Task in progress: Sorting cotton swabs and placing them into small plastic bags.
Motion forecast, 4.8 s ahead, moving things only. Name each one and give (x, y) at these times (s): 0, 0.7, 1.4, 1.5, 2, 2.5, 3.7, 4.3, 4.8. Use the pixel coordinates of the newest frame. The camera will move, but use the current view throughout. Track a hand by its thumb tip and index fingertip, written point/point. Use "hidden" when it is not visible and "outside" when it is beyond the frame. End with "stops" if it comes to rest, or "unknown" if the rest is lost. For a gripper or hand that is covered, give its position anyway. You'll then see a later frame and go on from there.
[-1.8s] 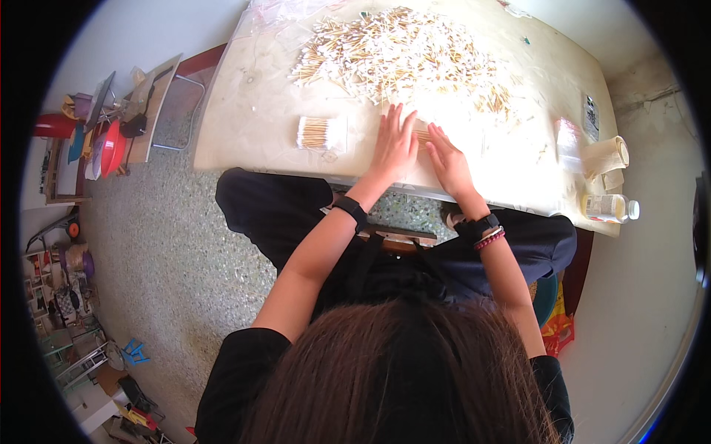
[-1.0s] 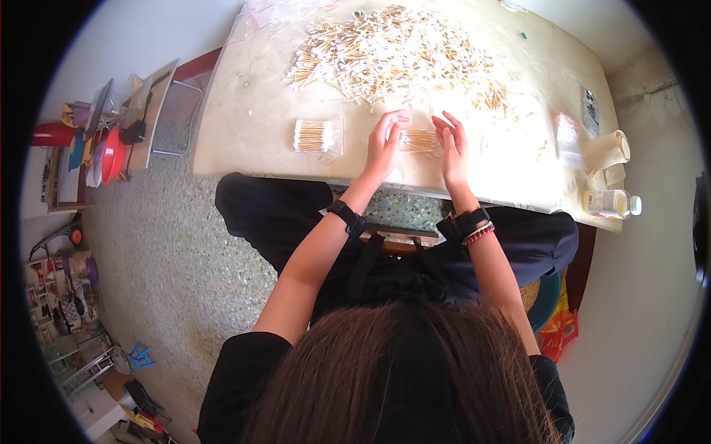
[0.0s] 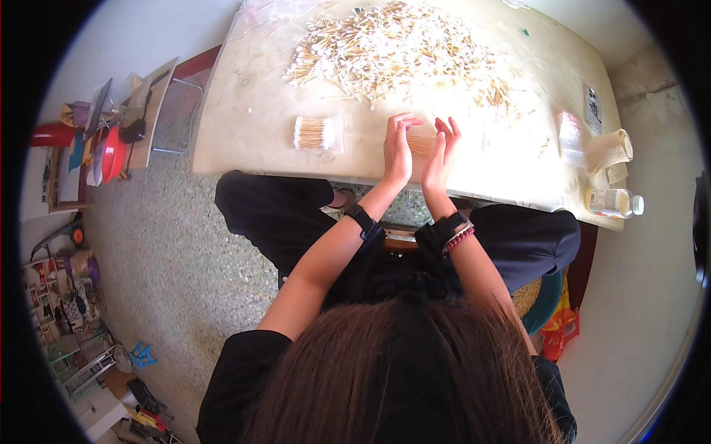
left hand: (399, 120)/(412, 116) (416, 164)/(411, 133) (424, 164)/(410, 129) (426, 168)/(413, 130) (412, 169)/(413, 138) (413, 170)/(413, 140) (413, 156)/(411, 129) (391, 115)/(394, 100) (397, 127)/(396, 110)
right hand: (443, 134)/(451, 120) (433, 150)/(429, 133) (448, 160)/(445, 137) (444, 162)/(439, 138) (432, 160)/(429, 132) (420, 174)/(421, 145) (425, 166)/(426, 139) (448, 120)/(446, 108) (441, 129)/(441, 116)

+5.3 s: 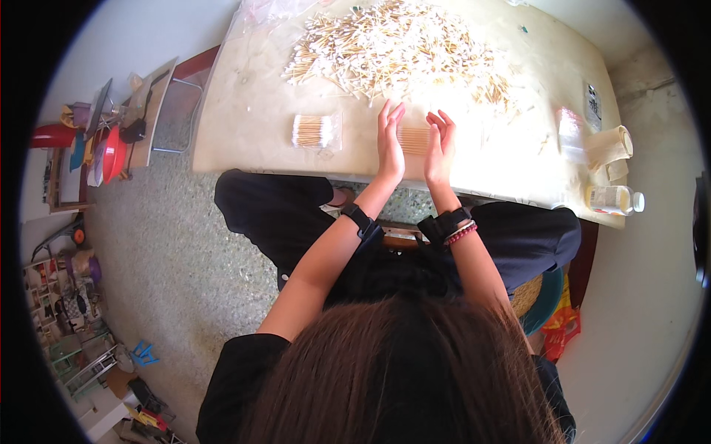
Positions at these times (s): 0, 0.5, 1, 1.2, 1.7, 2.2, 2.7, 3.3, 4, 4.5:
left hand: (390, 115)/(389, 99) (390, 114)/(389, 98) (392, 118)/(388, 101) (386, 116)/(386, 101) (416, 172)/(409, 138) (415, 177)/(410, 144) (414, 180)/(411, 147) (412, 161)/(406, 130) (394, 131)/(378, 113) (390, 130)/(383, 114)
right hand: (438, 125)/(440, 111) (444, 126)/(446, 111) (438, 127)/(443, 111) (437, 126)/(443, 110) (426, 173)/(421, 144) (428, 172)/(422, 146) (423, 157)/(422, 131) (421, 157)/(422, 134) (452, 142)/(466, 123) (446, 138)/(459, 119)

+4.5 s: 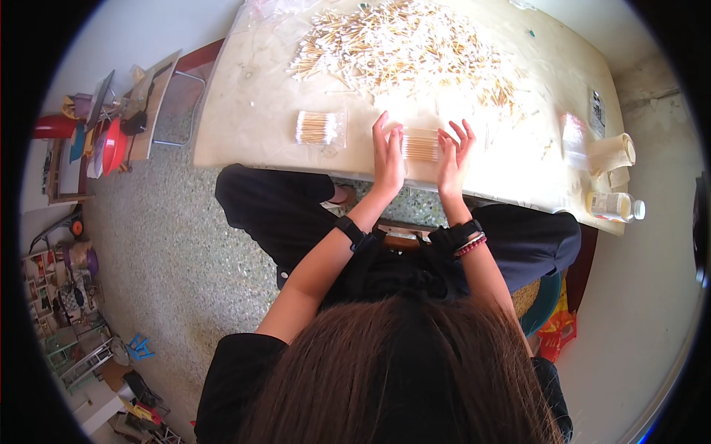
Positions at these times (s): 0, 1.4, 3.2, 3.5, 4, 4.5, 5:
left hand: (393, 129)/(387, 113) (409, 158)/(418, 147) (412, 156)/(416, 151) (413, 155)/(417, 152) (410, 155)/(418, 150) (411, 153)/(417, 149) (417, 150)/(418, 140)
right hand: (449, 140)/(463, 121) (429, 159)/(425, 146) (430, 159)/(425, 148) (429, 158)/(425, 148) (427, 160)/(427, 144) (430, 151)/(431, 143) (425, 128)/(434, 150)

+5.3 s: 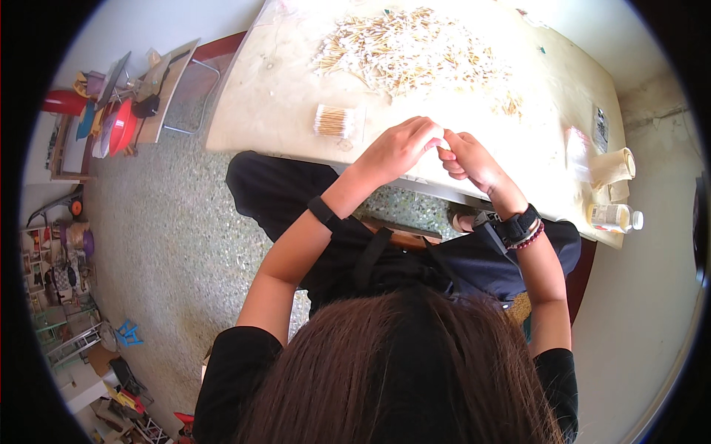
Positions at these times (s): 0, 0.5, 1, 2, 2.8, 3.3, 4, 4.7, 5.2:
small bunch of cotton swabs: (443, 142) (448, 142) (455, 140) (456, 161) (448, 180) (447, 167) (435, 161) (443, 153) hidden
small plastic bag of cotton swabs: (337, 121) (337, 121) (337, 121) (337, 121) (337, 121) (337, 121) (335, 121) (409, 144) (416, 146)
left hand: (437, 142)/(436, 133) (446, 150)/(442, 138) (446, 142)/(441, 127) (443, 155)/(450, 146) (456, 175)/(439, 168) (442, 151)/(432, 158) (360, 126)/(358, 110) (432, 154)/(437, 137) (424, 161)/(414, 131)
right hand: (442, 127)/(454, 157) (455, 129)/(451, 167) (468, 120)/(452, 157) (455, 142)/(459, 179) (430, 175)/(439, 195) (438, 151)/(437, 188) (438, 152)/(443, 178) (437, 145)/(438, 168) (442, 138)/(441, 151)

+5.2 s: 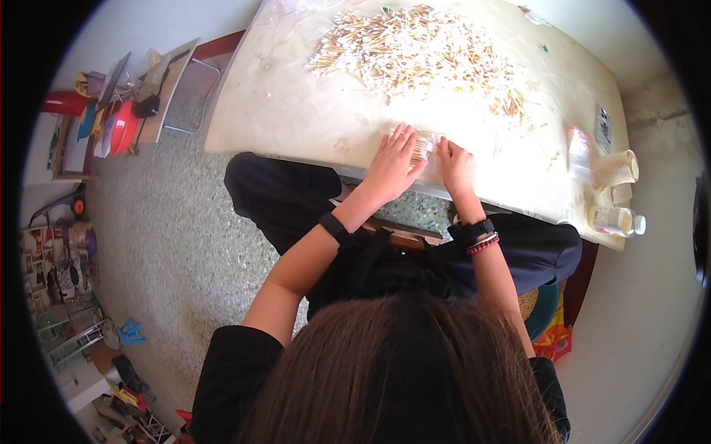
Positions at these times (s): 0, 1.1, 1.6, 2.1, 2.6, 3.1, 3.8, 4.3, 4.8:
left hand: (423, 162)/(412, 132) (432, 152)/(437, 133) (432, 146)/(434, 126) (435, 153)/(440, 130) (435, 149)/(440, 126) (434, 149)/(439, 125) (434, 146)/(440, 121) (432, 159)/(434, 129) (437, 171)/(437, 145)
right hand: (441, 139)/(441, 152) (436, 135)/(439, 121) (446, 140)/(445, 136) (444, 142)/(442, 139) (434, 143)/(435, 133) (444, 150)/(461, 136) (437, 141)/(445, 124) (439, 135)/(448, 87) (400, 122)/(395, 116)

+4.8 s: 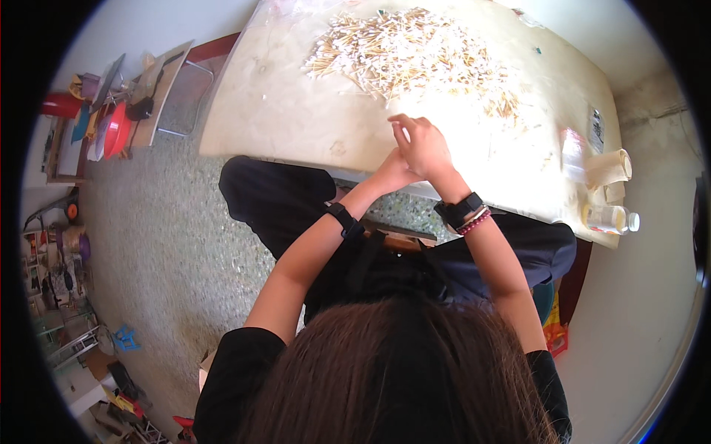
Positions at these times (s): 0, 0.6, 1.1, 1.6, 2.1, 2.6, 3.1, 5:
left hand: (434, 172)/(434, 146) (436, 170)/(435, 143) (424, 157)/(429, 144) (412, 125)/(429, 135) (419, 141)/(434, 141) (421, 149)/(434, 153) (419, 148)/(430, 155) (409, 158)/(407, 155)
right hand: (398, 124)/(393, 117) (393, 130)/(391, 131) (430, 177)/(433, 139) (428, 155)/(427, 140) (424, 150)/(434, 138) (433, 153)/(426, 149) (436, 152)/(423, 150) (446, 164)/(447, 161)

